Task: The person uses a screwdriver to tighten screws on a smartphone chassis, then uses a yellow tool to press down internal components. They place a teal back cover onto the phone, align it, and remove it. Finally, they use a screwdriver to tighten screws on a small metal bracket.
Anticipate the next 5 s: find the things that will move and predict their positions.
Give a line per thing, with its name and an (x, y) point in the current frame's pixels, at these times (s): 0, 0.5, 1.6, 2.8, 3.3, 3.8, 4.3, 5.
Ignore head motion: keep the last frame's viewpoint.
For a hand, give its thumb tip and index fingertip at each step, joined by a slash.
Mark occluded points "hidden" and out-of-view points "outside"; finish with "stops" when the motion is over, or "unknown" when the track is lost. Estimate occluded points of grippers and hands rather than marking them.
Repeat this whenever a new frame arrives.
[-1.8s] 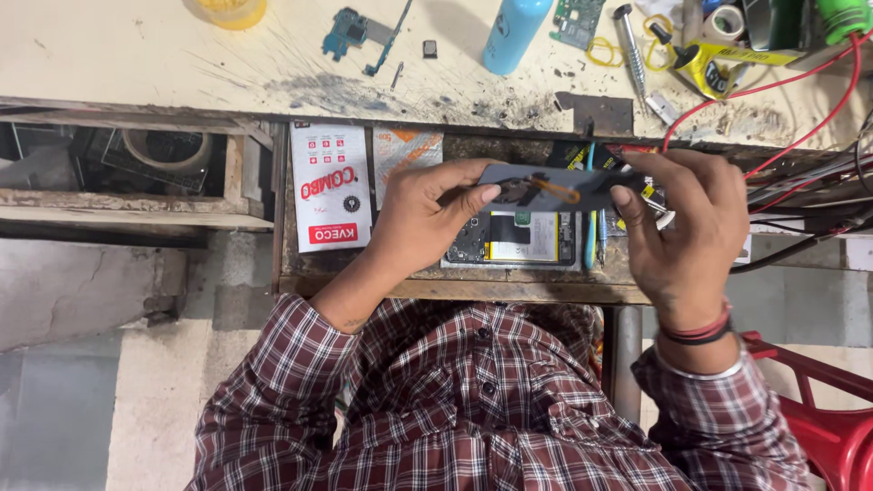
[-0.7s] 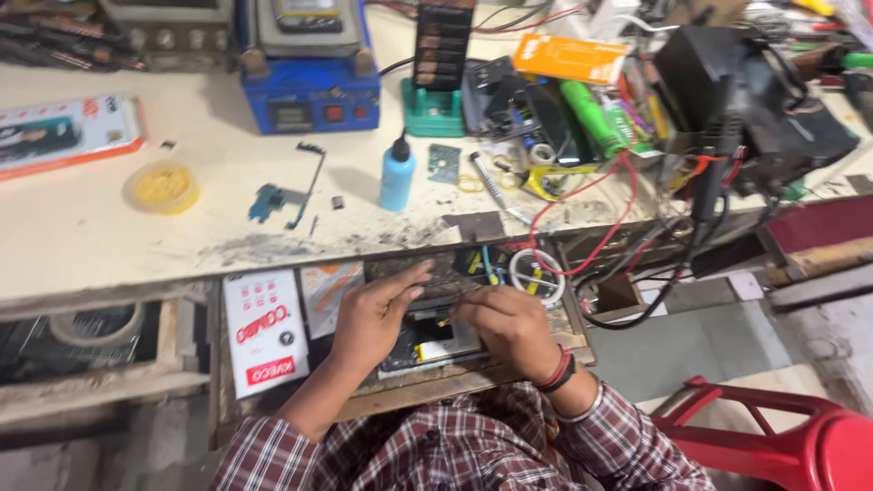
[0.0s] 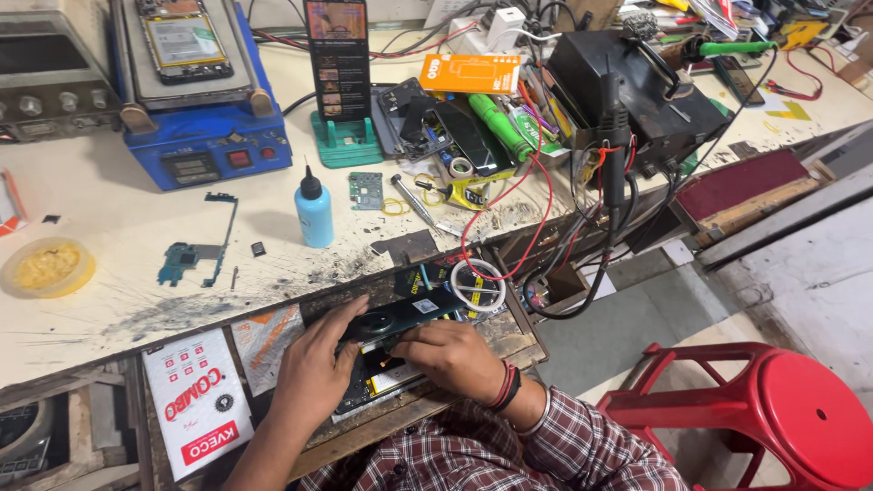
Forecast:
teal phone back cover: (400, 315) (393, 330) (396, 327) (406, 338) (406, 341) (405, 338) (401, 335) (415, 348)
left hand: (360, 345)/(361, 293) (356, 376)/(332, 344) (361, 381)/(355, 361) (363, 398)/(356, 384) stops
right hand: (411, 361)/(397, 353) (405, 372)/(393, 361) (397, 372)/(390, 359) (420, 393)/(392, 384) (417, 404)/(385, 398) (421, 401)/(390, 395) (428, 370)/(406, 318) (443, 391)/(425, 304)

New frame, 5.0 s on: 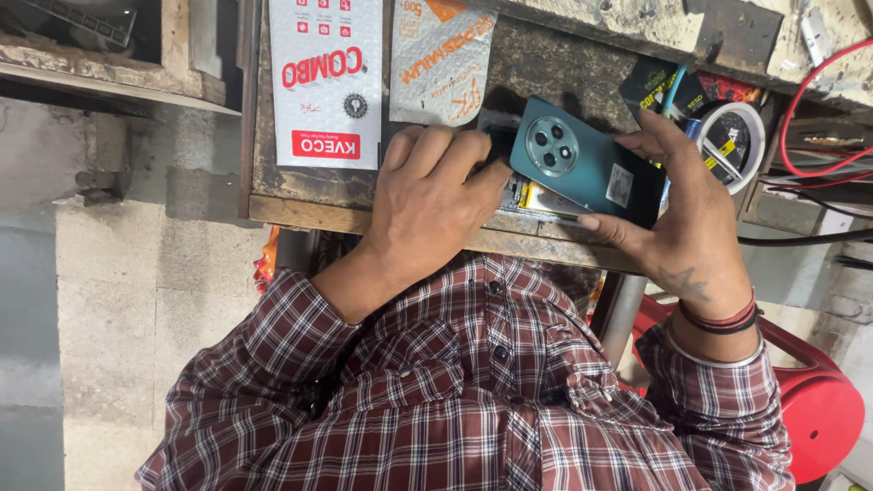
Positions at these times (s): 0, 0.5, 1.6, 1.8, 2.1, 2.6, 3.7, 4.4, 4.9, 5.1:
teal phone back cover: (588, 162) (580, 171) (573, 176) (574, 172) (575, 167) (576, 177) (570, 157) stops
left hand: (497, 187)/(502, 168) (488, 202)/(505, 186) (489, 237)/(508, 197) (489, 236)/(508, 198) (485, 234)/(509, 198) (497, 240)/(513, 188) (494, 241)/(508, 197) stops
right hand: (580, 229)/(649, 115) (571, 236)/(645, 121) (567, 239)/(643, 125) (566, 235)/(648, 121) (564, 229)/(647, 117) (569, 240)/(656, 122) (564, 216)/(571, 180) (589, 209)/(580, 197) (595, 204)/(582, 196) (584, 206)/(575, 194)

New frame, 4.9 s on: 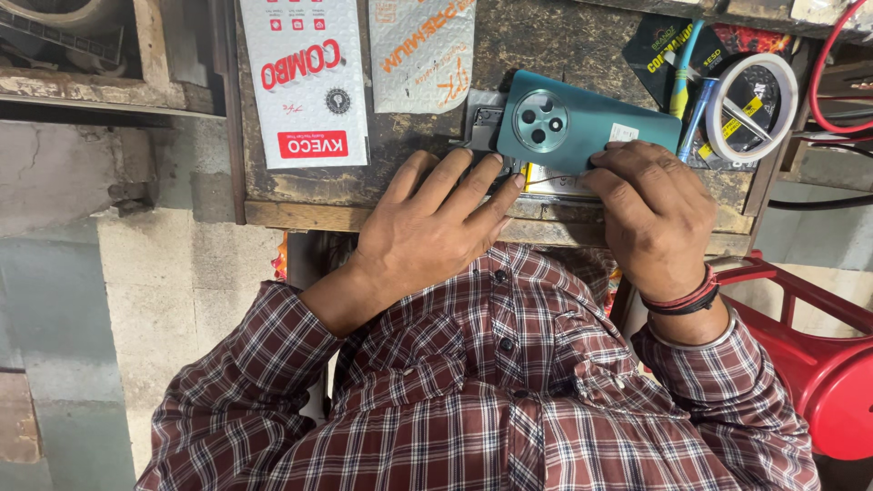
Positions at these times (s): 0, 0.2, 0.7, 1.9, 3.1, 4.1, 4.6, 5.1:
teal phone back cover: (587, 132) (582, 128) (566, 130) (565, 130) (583, 134) (537, 106) (498, 108) (521, 119)
left hand: (500, 225)/(514, 178) (502, 226)/(515, 179) (501, 224)/(513, 178) (492, 222)/(504, 182) (494, 205)/(504, 165) (440, 179)/(448, 144) (407, 163)/(420, 130) (435, 183)/(441, 161)
right hand: (606, 182)/(591, 174) (594, 185)/(584, 173) (536, 214)/(532, 184) (531, 214)/(527, 177) (523, 224)/(525, 169) (469, 203)/(470, 152) (426, 202)/(428, 140) (462, 219)/(456, 165)

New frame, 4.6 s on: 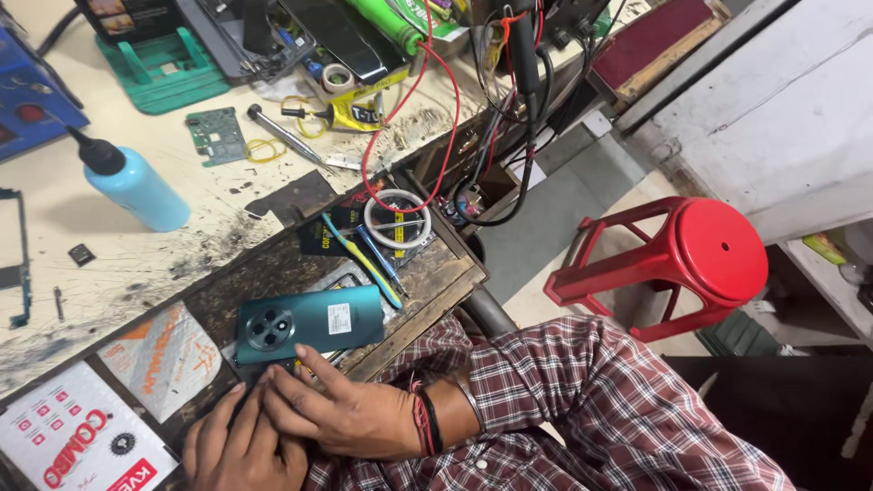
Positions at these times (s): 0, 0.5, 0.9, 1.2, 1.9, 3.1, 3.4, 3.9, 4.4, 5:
teal phone back cover: (310, 323) (333, 314) (354, 297) (359, 298) (360, 300) stops
left hand: (283, 411)/(274, 380) (306, 410)/(297, 391) (344, 401)/(331, 368) (360, 402)/(346, 367) (364, 403)/(344, 368) (347, 404)/(333, 374) (349, 402)/(333, 374) (348, 405)/(333, 378) (368, 403)/(351, 365) (372, 404)/(350, 370)
right hand: (313, 429)/(275, 388) (352, 413)/(314, 382) (386, 371)/(353, 350) (392, 371)/(360, 351) (394, 379)/(359, 354) (403, 374)/(367, 351) (388, 384)/(363, 357) (382, 402)/(344, 367) (395, 369)/(365, 349) (402, 377)/(368, 354)

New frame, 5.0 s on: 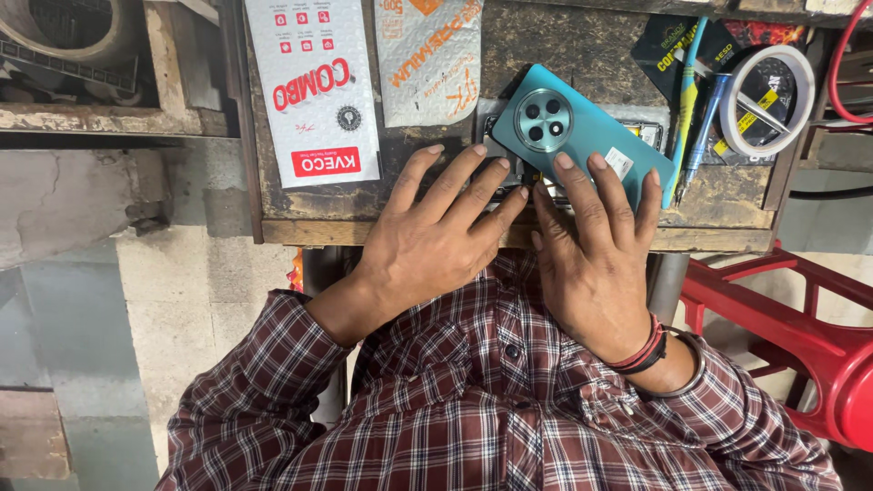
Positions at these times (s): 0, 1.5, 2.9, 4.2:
teal phone back cover: (580, 142) (587, 141) (578, 152) (594, 153)
right hand: (542, 236)/(537, 193) (561, 226)/(548, 182) (547, 236)/(536, 196) (547, 244)/(550, 208)

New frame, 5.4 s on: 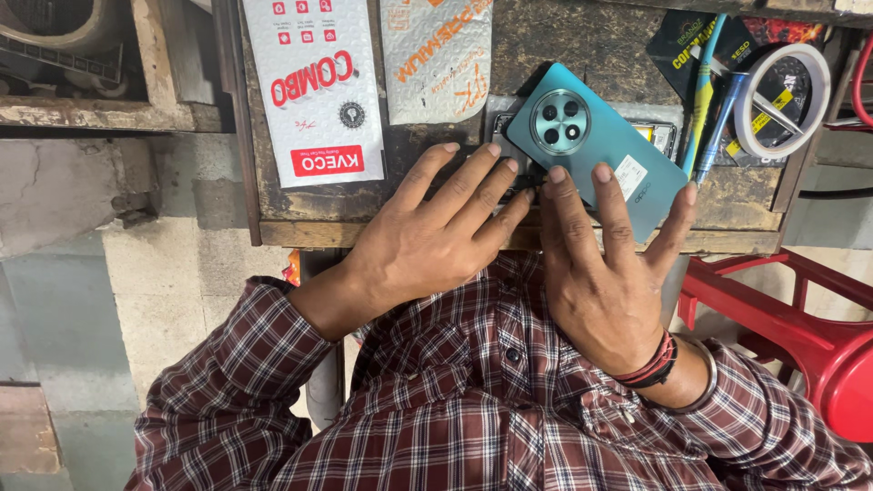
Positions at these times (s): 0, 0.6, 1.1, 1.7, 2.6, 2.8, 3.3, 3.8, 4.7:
left hand: (504, 236)/(519, 195) (503, 225)/(517, 184) (508, 228)/(524, 188) (511, 235)/(529, 184) (498, 224)/(510, 179) (507, 215)/(513, 165) (505, 212)/(514, 146) (517, 207)/(519, 140) (512, 205)/(510, 138)
right hand: (557, 239)/(550, 189) (540, 232)/(543, 197) (552, 227)/(551, 190) (556, 231)/(550, 186) (566, 231)/(549, 187) (562, 233)/(550, 189) (550, 239)/(544, 199) (561, 222)/(547, 182) (578, 215)/(549, 193)

